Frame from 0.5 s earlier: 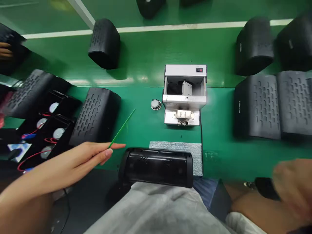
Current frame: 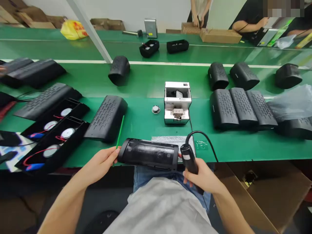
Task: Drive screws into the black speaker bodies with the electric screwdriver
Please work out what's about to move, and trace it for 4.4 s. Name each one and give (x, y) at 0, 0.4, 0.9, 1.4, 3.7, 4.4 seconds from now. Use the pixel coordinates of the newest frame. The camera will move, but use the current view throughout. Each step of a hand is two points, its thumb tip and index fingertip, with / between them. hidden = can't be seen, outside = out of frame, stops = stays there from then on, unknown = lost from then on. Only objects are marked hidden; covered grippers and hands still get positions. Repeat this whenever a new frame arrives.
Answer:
black electric screwdriver: (191, 166) (201, 162) (221, 157) (220, 157) (229, 140) (247, 156)
black speaker body: (149, 154) (151, 163) (151, 163) (151, 163) (141, 155) (142, 158)
thin green stick: (120, 132) (147, 131) (179, 129) (177, 128) (173, 128) hidden
right hand: (182, 173)/(184, 169) (191, 165)/(187, 152) (209, 154)/(207, 147) (208, 153)/(206, 147) (218, 142)/(216, 135) (234, 155)/(230, 145)

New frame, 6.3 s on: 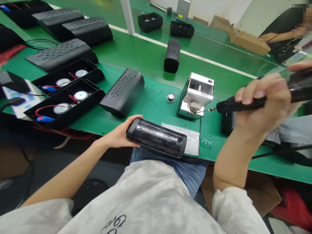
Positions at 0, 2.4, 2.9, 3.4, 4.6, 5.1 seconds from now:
black electric screwdriver: hidden (240, 146) hidden (276, 62) hidden hidden
black speaker body: (157, 137) (171, 133) (182, 137) stops
left hand: (143, 145)/(144, 118) (165, 141)/(170, 117) (168, 145)/(170, 120) (167, 146)/(168, 122) (168, 146)/(166, 118) unknown

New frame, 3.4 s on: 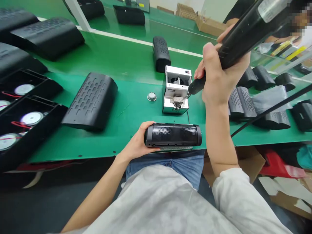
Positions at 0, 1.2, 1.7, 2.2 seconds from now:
black electric screwdriver: (241, 40) hidden hidden (263, 139)

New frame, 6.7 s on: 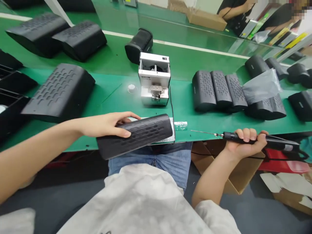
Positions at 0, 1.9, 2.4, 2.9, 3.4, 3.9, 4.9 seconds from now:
black electric screwdriver: (258, 140) (266, 166) (274, 173) (247, 70) outside outside (102, 37)
black speaker body: (136, 136) (139, 133) (152, 117) (147, 131) (150, 129) stops
left hand: (129, 135)/(136, 120) (138, 135)/(138, 126) (141, 124)/(147, 106) (132, 142)/(125, 108) (139, 143)/(131, 113) (141, 145)/(130, 113) (141, 146)/(132, 115)
right hand: (245, 131)/(257, 139) (293, 162)/(288, 157) (299, 170)/(310, 176) (263, 37)/outside outside (139, 1)/outside outside/(96, 2)

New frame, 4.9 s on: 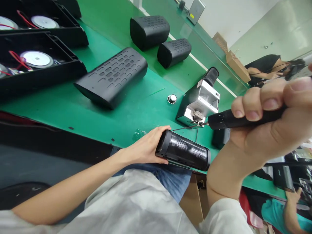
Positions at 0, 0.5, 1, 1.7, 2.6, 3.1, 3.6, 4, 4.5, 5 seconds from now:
black electric screwdriver: (263, 116) (263, 99) (246, 101) outside (301, 92) (290, 115) (276, 120) (259, 119) (269, 118) outside
right hand: (295, 85)/(288, 106) (237, 84)/(262, 72) (195, 103)/(212, 100) outside (261, 80)/(274, 87) (290, 97)/outside (262, 97)/(293, 90) (216, 115)/(236, 112) (211, 117)/(228, 114) (289, 89)/(309, 96)

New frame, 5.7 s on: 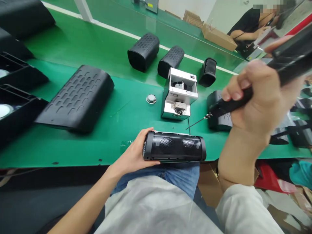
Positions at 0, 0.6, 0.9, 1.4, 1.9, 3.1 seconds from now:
black electric screwdriver: (268, 78) (267, 100) (253, 117) (258, 115) (283, 38) (264, 122)
right hand: (247, 63)/(269, 54) (231, 99)/(253, 89) (222, 118)/(242, 115) (217, 116)/(236, 111) (235, 28)/(251, 39) (236, 119)/(260, 110)

